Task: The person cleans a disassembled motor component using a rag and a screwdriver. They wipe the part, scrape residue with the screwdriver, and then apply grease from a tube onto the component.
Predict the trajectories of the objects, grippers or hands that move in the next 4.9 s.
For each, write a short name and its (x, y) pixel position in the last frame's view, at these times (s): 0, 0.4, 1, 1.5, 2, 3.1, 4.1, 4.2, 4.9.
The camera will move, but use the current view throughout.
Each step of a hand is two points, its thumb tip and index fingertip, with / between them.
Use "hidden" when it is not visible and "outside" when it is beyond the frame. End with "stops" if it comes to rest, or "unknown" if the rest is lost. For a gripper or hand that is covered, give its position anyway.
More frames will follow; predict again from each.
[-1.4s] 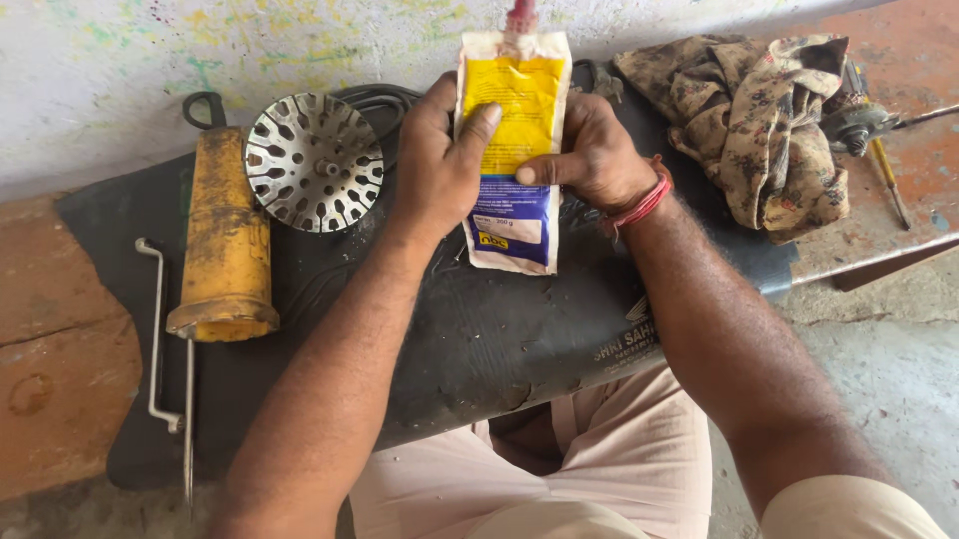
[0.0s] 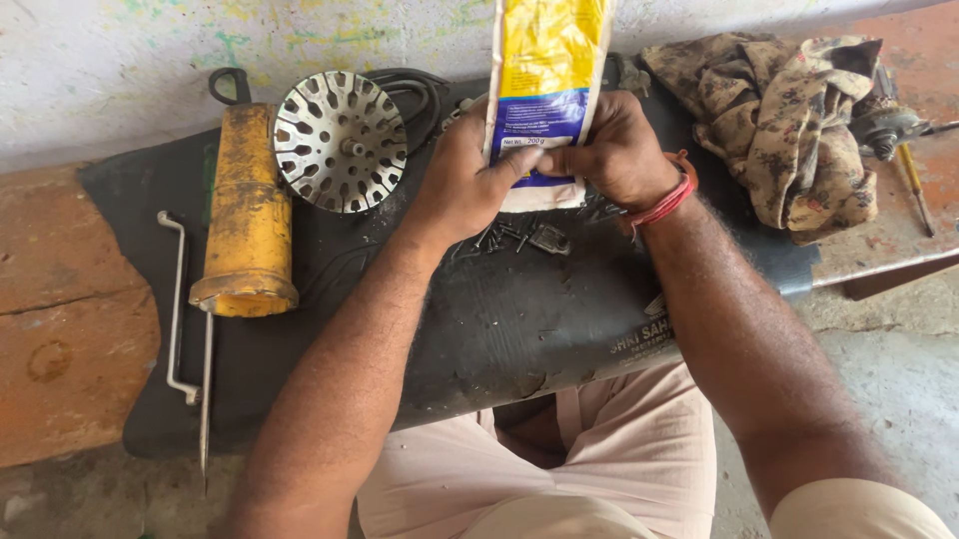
yellow and blue grease pouch: (547, 90) (550, 100) (551, 122) (551, 129) (555, 141) (552, 177) (545, 199) (545, 200) (541, 214)
right hand: (541, 165)/(534, 134) (545, 158)/(537, 123) (545, 156)/(535, 124) (546, 155)/(535, 125) (546, 149)/(541, 113) (548, 146)/(542, 115) (550, 141)/(546, 115) (552, 142)/(546, 118) (550, 148)/(557, 108)

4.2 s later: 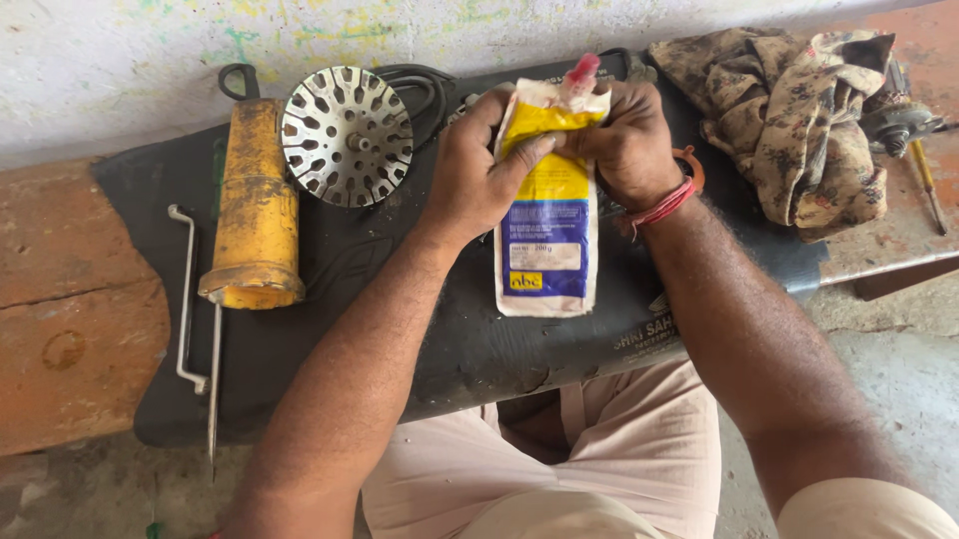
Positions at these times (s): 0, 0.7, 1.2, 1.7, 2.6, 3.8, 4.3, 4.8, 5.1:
yellow and blue grease pouch: (548, 196) (543, 209) (535, 217) (532, 229) (530, 238) (524, 252) (559, 197) (784, 111) (751, 125)
left hand: (548, 142)/(538, 107) (539, 135)/(530, 102) (535, 138)/(531, 120) (539, 150)/(535, 136) (535, 149)/(539, 141) (528, 166)/(539, 152) (529, 126)/(545, 120) (508, 98)/(523, 111) (526, 107)/(526, 113)
right hand: (556, 138)/(551, 113) (555, 144)/(562, 104) (550, 146)/(562, 86) (547, 155)/(559, 80) (542, 161)/(552, 70) (534, 172)/(543, 87) (585, 110)/(636, 35) (796, 15)/outside (598, 184)/(571, 69)

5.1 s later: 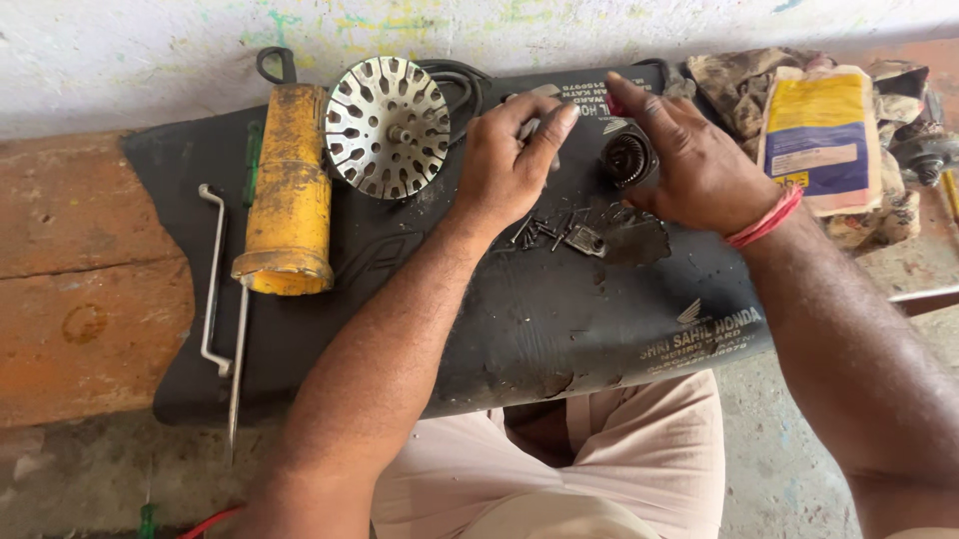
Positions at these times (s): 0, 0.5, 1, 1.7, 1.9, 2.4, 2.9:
metal bevel gear assembly: (626, 156) (616, 135) (579, 117) (562, 104) stops
left hand: (574, 111)/(570, 117) (582, 125)/(566, 100) (560, 123)/(578, 95) (562, 119)/(563, 89) stops
right hand: (631, 192)/(620, 77) (607, 178)/(669, 20) (587, 168)/(646, 17) (581, 165)/(589, 64) (580, 162)/(582, 69) (658, 130)/(635, 47) (588, 173)/(604, 61)

